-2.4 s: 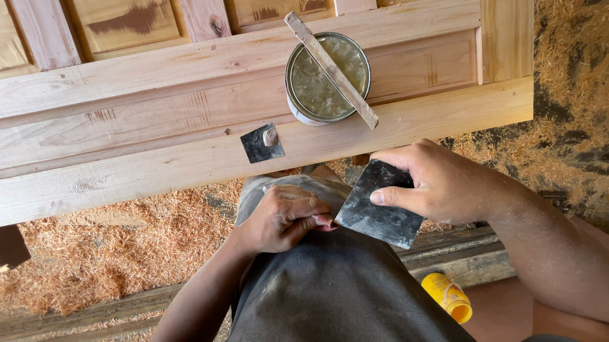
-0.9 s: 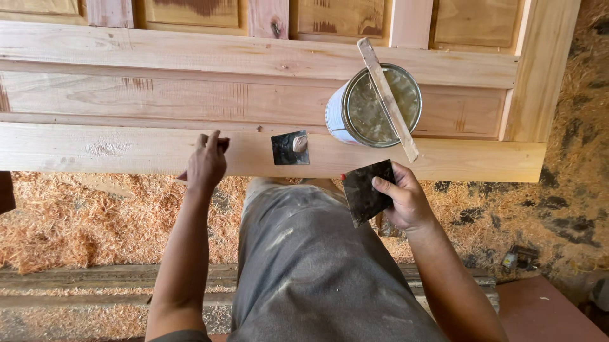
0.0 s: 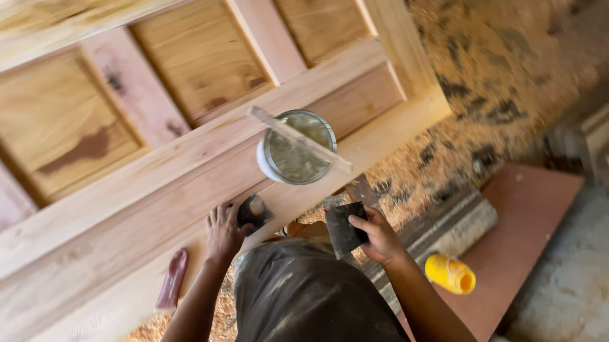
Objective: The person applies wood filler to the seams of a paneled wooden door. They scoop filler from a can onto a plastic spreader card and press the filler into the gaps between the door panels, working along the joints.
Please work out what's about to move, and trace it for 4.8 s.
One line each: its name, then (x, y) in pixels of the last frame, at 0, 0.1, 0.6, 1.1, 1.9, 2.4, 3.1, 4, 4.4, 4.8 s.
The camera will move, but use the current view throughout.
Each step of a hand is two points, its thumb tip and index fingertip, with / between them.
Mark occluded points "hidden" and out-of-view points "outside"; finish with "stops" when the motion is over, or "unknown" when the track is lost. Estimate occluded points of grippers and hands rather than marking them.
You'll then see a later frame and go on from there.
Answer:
dark spreader card with a blob of pink filler: (254, 214) (255, 213) (264, 226) (450, 228) (517, 213) (539, 151) (561, 88) (539, 27) (493, 7) outside
dark plain spreader card: (347, 228) (349, 234) (388, 244) (536, 243) (577, 217) (607, 145) outside outside outside outside
left hand: (253, 227)/(239, 203) (253, 227)/(241, 200) (262, 233)/(257, 218) (444, 225)/(449, 221) (519, 209)/(521, 206) (543, 141)/(541, 143) (565, 78)/(558, 79) (539, 22)/(538, 21) outside outside
right hand: (351, 217)/(344, 209) (355, 223)/(348, 216) (392, 241)/(389, 230) (542, 253)/(535, 242) (591, 231)/(579, 221) outside/(604, 147) outside outside outside outside

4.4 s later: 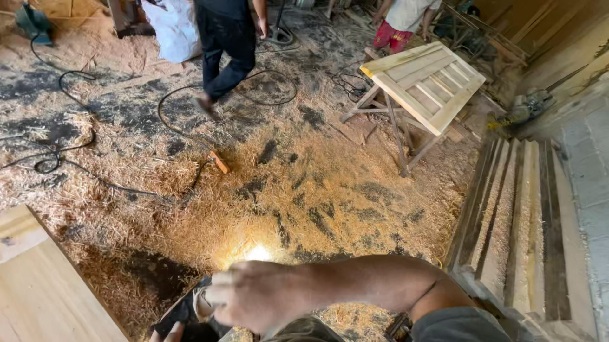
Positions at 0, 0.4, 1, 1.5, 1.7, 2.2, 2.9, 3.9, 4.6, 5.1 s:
dark spreader card with a blob of pink filler: (193, 314) (173, 300) (128, 266) outside outside outside outside outside outside outside
dark plain spreader card: (234, 302) (195, 277) (132, 238) (50, 338) outside outside outside outside outside outside
left hand: (179, 305)/(183, 290) (156, 299)/(159, 281) (117, 277)/(108, 264) outside outside outside outside outside outside outside
right hand: (237, 297)/(252, 302) (199, 266)/(209, 262) (136, 234)/(125, 237) (53, 337)/outside outside outside outside outside outside outside

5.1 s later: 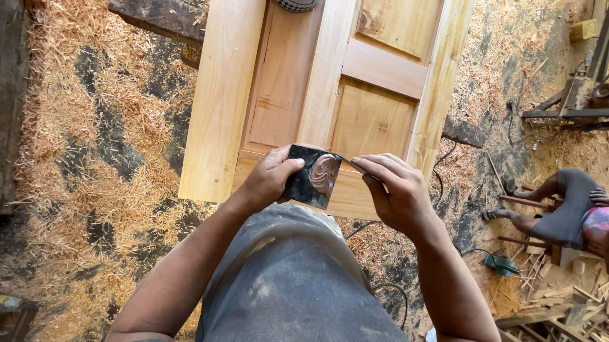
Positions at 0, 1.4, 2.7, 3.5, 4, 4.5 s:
dark spreader card with a blob of pink filler: (311, 176) (317, 153) (321, 165) (322, 134) (336, 162) (274, 133)
dark plain spreader card: (358, 167) (362, 153) (354, 169) (367, 171) (391, 160) (365, 167)
left hand: (302, 161)/(318, 160) (301, 137)/(313, 141) (310, 147)/(323, 148) (297, 122)/(304, 121) (318, 137)/(331, 139) (255, 122)/(270, 111)
right hand: (364, 174)/(355, 162) (373, 162)/(364, 152) (375, 170)/(357, 162) (369, 172)/(367, 162) (402, 151)/(396, 139) (369, 164)/(363, 155)

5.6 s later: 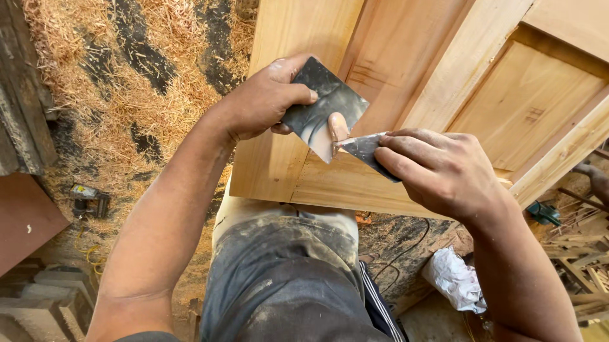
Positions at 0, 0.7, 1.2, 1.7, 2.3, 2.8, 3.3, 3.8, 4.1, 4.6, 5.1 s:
dark spreader card with a blob of pink filler: (324, 108) (310, 83) (278, 131) (275, 143) (273, 146) (263, 149) (297, 148) (324, 125) (357, 108) (344, 103) (354, 124)
dark plain spreader card: (371, 154) (359, 164) (330, 144) (336, 153) (321, 149) (339, 167) (333, 193) (371, 200) (389, 192) (351, 186) (340, 189)
left hand: (312, 97)/(319, 90) (294, 72)/(303, 60) (262, 119)/(271, 107) (261, 131)/(270, 119) (258, 135)/(268, 121) (247, 140)/(254, 125) (281, 146)/(284, 132) (312, 122)/(317, 108) (344, 108)/(352, 88) (340, 91)/(352, 84) (353, 112)/(363, 110)
right hand: (401, 156)/(381, 150) (382, 160)/(368, 159) (350, 146)/(339, 137) (348, 155)/(332, 149) (343, 155)/(325, 143) (346, 172)/(333, 162) (336, 203)/(333, 186) (374, 201)/(372, 190) (393, 197)/(393, 181) (341, 219)/(354, 189) (329, 224)/(337, 194)

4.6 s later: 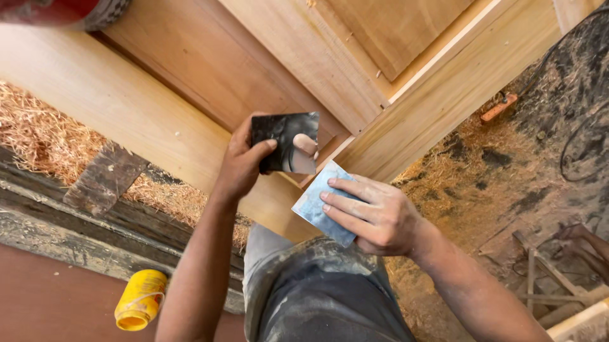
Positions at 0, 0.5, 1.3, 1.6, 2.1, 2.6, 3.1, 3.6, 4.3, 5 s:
dark spreader card with a blob of pink filler: (285, 143) (301, 148) (266, 138) (295, 155) (320, 193) (325, 157) (315, 150) (330, 170) (345, 164) (349, 160)
dark plain spreader card: (328, 202) (321, 215) (337, 186) (374, 172) (433, 155) (371, 131) (343, 103) (343, 117) (356, 95) (357, 97)
left hand: (272, 143)/(274, 127) (291, 145)/(295, 133) (253, 144)/(252, 129) (286, 170)/(273, 153) (313, 207)/(296, 192) (321, 172)/(302, 160) (310, 160)/(297, 153) (334, 183)/(318, 178) (347, 176)/(330, 171) (351, 172)/(336, 168)
right hand: (350, 227)/(328, 206) (336, 245)/(320, 222) (360, 190)/(336, 180) (412, 185)/(391, 172) (460, 149)/(441, 146) (378, 100)/(364, 137) (333, 80)/(335, 107) (324, 109)/(335, 106) (338, 86)/(350, 87) (350, 88)/(356, 88)

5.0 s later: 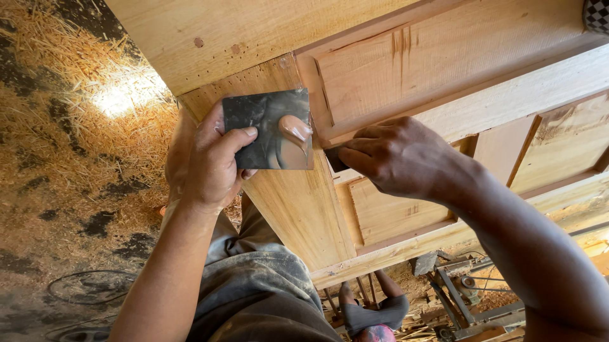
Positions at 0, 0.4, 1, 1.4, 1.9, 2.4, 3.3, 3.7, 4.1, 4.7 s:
dark spreader card with a blob of pink filler: (268, 130) (260, 136) (256, 150) (247, 157) (253, 173) (302, 192) (350, 198) (355, 203) (349, 189) (338, 152)
dark plain spreader card: (337, 158) (343, 168) (322, 181) (325, 176) (302, 226) (347, 284) (346, 295) (336, 276) (320, 258) (321, 185)
left hand: (250, 128)/(254, 105) (243, 135)/(246, 111) (236, 153)/(241, 124) (227, 159)/(232, 136) (235, 174)/(243, 148) (291, 193)/(304, 167) (354, 187)/(361, 183) (361, 191)/(366, 191) (357, 174)/(363, 172) (349, 137)/(355, 134)
right hand: (352, 155)/(348, 160) (363, 163)/(345, 164) (319, 201)/(309, 176) (327, 194)/(323, 177) (307, 241)/(307, 227) (338, 283)/(358, 282) (335, 328)/(341, 301) (323, 312)/(331, 283) (309, 287)/(318, 262) (323, 193)/(319, 181)

